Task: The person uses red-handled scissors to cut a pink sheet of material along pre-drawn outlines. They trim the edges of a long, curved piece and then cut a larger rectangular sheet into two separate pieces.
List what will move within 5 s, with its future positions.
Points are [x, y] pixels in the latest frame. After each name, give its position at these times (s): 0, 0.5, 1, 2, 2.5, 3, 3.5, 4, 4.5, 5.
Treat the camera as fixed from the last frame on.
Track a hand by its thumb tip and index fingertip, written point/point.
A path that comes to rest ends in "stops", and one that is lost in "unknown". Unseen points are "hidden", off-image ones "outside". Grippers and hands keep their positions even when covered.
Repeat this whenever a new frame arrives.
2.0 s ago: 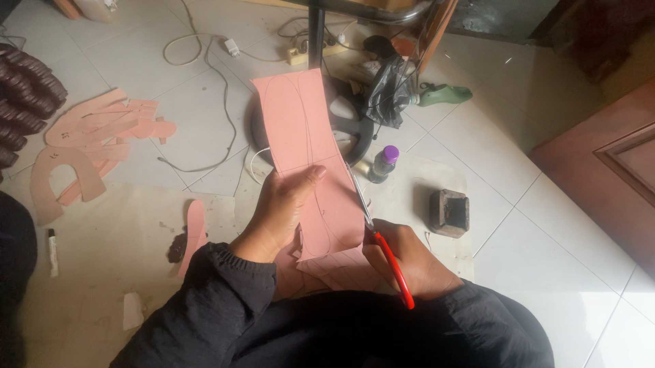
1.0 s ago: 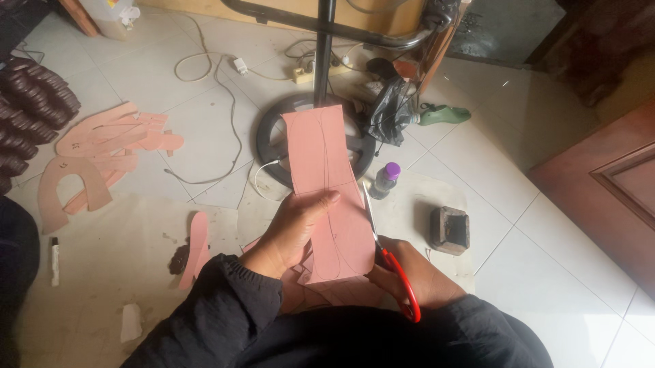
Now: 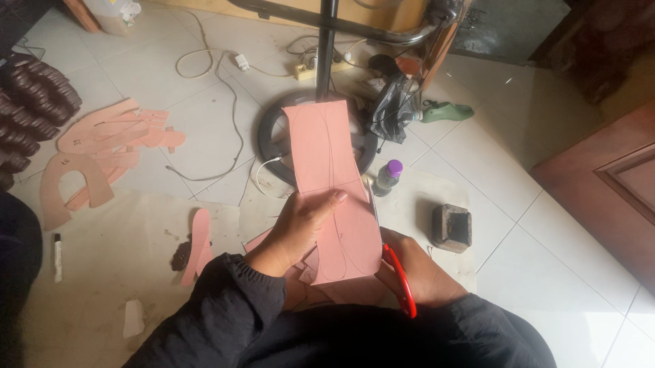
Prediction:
red-handled scissors: [384, 246] [386, 247] [381, 245] [388, 247] [384, 243] [387, 248] [391, 249] [386, 249] [405, 265] [397, 257]
long curved pink sheet with drawn outlines: [331, 186] [329, 186] [324, 183] [333, 193] [327, 191] [328, 202] [332, 202] [326, 203] [345, 211] [339, 208]
left hand: [341, 193]/[337, 214] [342, 195]/[345, 205] [337, 191]/[339, 199] [348, 199]/[351, 210] [339, 198]/[347, 204] [329, 182]/[335, 194] [338, 188]/[339, 198] [328, 187]/[333, 191] [347, 194]/[354, 196] [340, 191]/[344, 199]
right hand: [374, 263]/[358, 242] [374, 259]/[365, 256] [383, 263]/[385, 271] [381, 261]/[366, 252] [380, 258]/[378, 263] [372, 257]/[359, 251] [386, 267]/[373, 267] [381, 268]/[377, 273] [363, 275]/[360, 251] [367, 260]/[361, 256]

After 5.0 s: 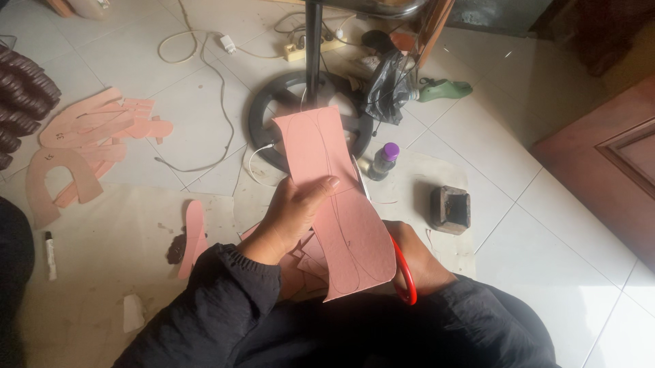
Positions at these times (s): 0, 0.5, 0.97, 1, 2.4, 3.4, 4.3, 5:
red-handled scissors: [395, 245] [394, 250] [410, 282] [410, 283] [371, 177] [393, 219] [381, 229] [383, 226]
long curved pink sheet with drawn outlines: [334, 197] [332, 196] [344, 206] [344, 206] [345, 207] [333, 265] [338, 272] [342, 271]
left hand: [334, 180]/[339, 188] [333, 180]/[339, 187] [345, 187]/[350, 192] [344, 187]/[349, 192] [344, 188]/[347, 185] [330, 194]/[346, 173] [341, 200]/[347, 192] [343, 197]/[352, 193]
right hand: [364, 249]/[358, 245] [356, 258]/[357, 242] [358, 251]/[356, 235] [359, 251]/[356, 236] [362, 247]/[360, 223] [372, 232]/[370, 223] [366, 241]/[359, 224] [370, 241]/[369, 234]

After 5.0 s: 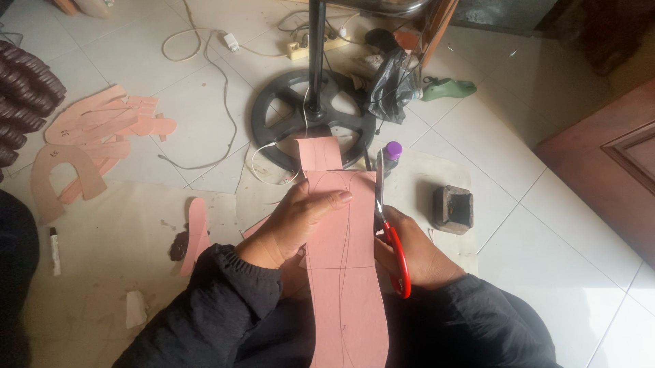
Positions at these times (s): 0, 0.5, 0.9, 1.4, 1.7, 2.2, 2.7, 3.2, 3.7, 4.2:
red-handled scissors: [385, 224] [384, 223] [383, 223] [383, 221] [386, 220] [391, 223] [394, 224] [401, 227] [399, 206] [381, 217]
long curved pink sheet with drawn outlines: [343, 268] [346, 264] [347, 264] [349, 264] [341, 264] [331, 267] [328, 268] [318, 269] [349, 170] [299, 142]
left hand: [345, 194]/[354, 191] [342, 190]/[348, 185] [345, 188]/[349, 186] [343, 188]/[346, 182] [338, 190]/[338, 182] [339, 197]/[345, 186] [337, 198]/[343, 188] [336, 202]/[343, 188] [333, 173]/[319, 169] [324, 165]/[340, 154]
right hand: [372, 238]/[371, 232] [382, 236]/[372, 222] [376, 231]/[378, 233] [381, 229]/[380, 233] [379, 231]/[378, 233] [382, 237]/[390, 238] [387, 237]/[391, 241] [395, 240]/[399, 244] [395, 212]/[404, 219] [372, 222]/[375, 229]

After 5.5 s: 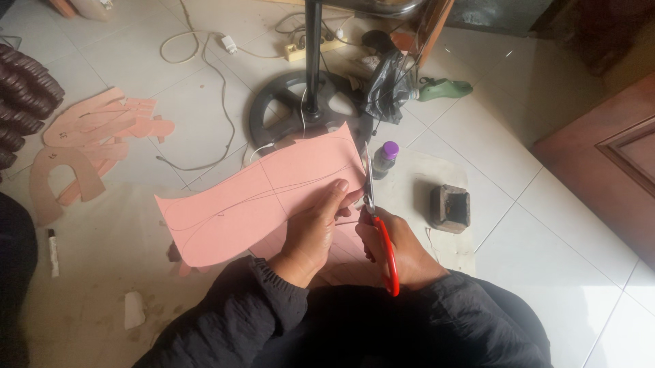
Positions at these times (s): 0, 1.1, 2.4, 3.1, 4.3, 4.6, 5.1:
long curved pink sheet with drawn outlines: [268, 194] [275, 182] [268, 169] [266, 154] [299, 125] [298, 123] [298, 117]
left hand: [342, 185]/[353, 188] [344, 190]/[355, 204] [336, 190]/[348, 201] [334, 187]/[344, 193] [349, 185]/[342, 175] [343, 188]/[336, 175] [338, 190]/[336, 167]
right hand: [361, 228]/[363, 235] [365, 230]/[369, 236] [371, 235]/[375, 239] [369, 234]/[376, 237] [359, 229]/[358, 231] [362, 233]/[368, 238] [362, 238]/[368, 241]

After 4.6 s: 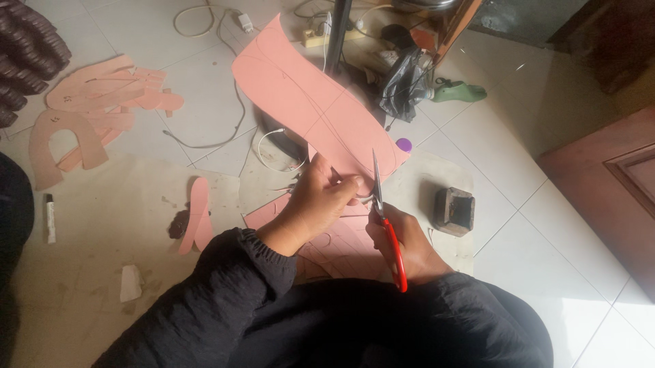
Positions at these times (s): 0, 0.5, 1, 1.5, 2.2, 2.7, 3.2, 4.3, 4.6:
red-handled scissors: [383, 218] [382, 221] [380, 224] [376, 225] [373, 221] [363, 223] [356, 224] [373, 228] [365, 227]
long curved pink sheet with drawn outlines: [319, 110] [321, 104] [323, 107] [327, 112] [337, 114] [327, 136] [310, 139] [345, 163] [334, 159]
left hand: [358, 180]/[352, 167] [354, 181]/[353, 158] [348, 183]/[350, 168] [348, 186]/[351, 171] [350, 182]/[349, 187] [340, 187]/[342, 190] [327, 192]/[331, 190] [356, 204]/[361, 209] [349, 206]/[350, 212]
right hand: [372, 227]/[377, 233] [371, 232]/[377, 236] [372, 235]/[377, 242] [368, 234]/[375, 248] [362, 231]/[365, 243] [353, 232]/[360, 251] [343, 243]/[359, 242] [356, 231]/[367, 262] [349, 230]/[357, 256]

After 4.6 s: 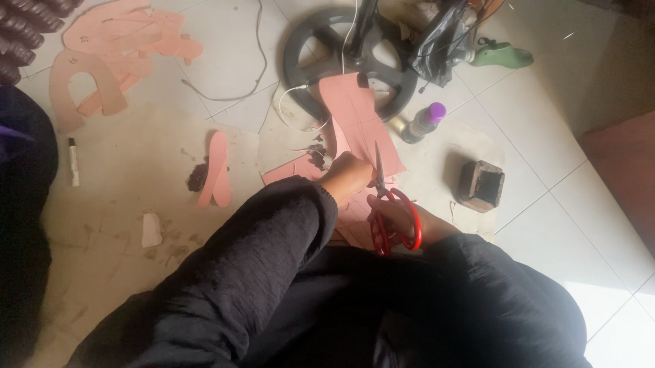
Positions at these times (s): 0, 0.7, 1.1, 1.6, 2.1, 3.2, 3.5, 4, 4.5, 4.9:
red-handled scissors: [387, 195] [365, 228] [351, 237] [370, 198] [402, 198] [405, 196] stops
long curved pink sheet with drawn outlines: [359, 122] [328, 179] [319, 196] [346, 120] [374, 61] [373, 62] [371, 63] [371, 63] [385, 68] [389, 70]
left hand: [371, 172]/[371, 179] [347, 209]/[346, 215] [335, 221]/[334, 228] [354, 171]/[350, 164] [381, 147]/[377, 134] [380, 145]/[375, 126] [379, 146]/[374, 129] [378, 145]/[371, 131] [385, 146]/[370, 144] [383, 146]/[371, 140]
right hand: [370, 197]/[375, 223] [348, 224]/[349, 233] [332, 237]/[341, 257] [357, 204]/[367, 235] [382, 207]/[373, 201] [394, 195]/[399, 225] [392, 195]/[396, 221] [392, 197]/[405, 222] [410, 189]/[399, 226] [401, 187]/[384, 214]

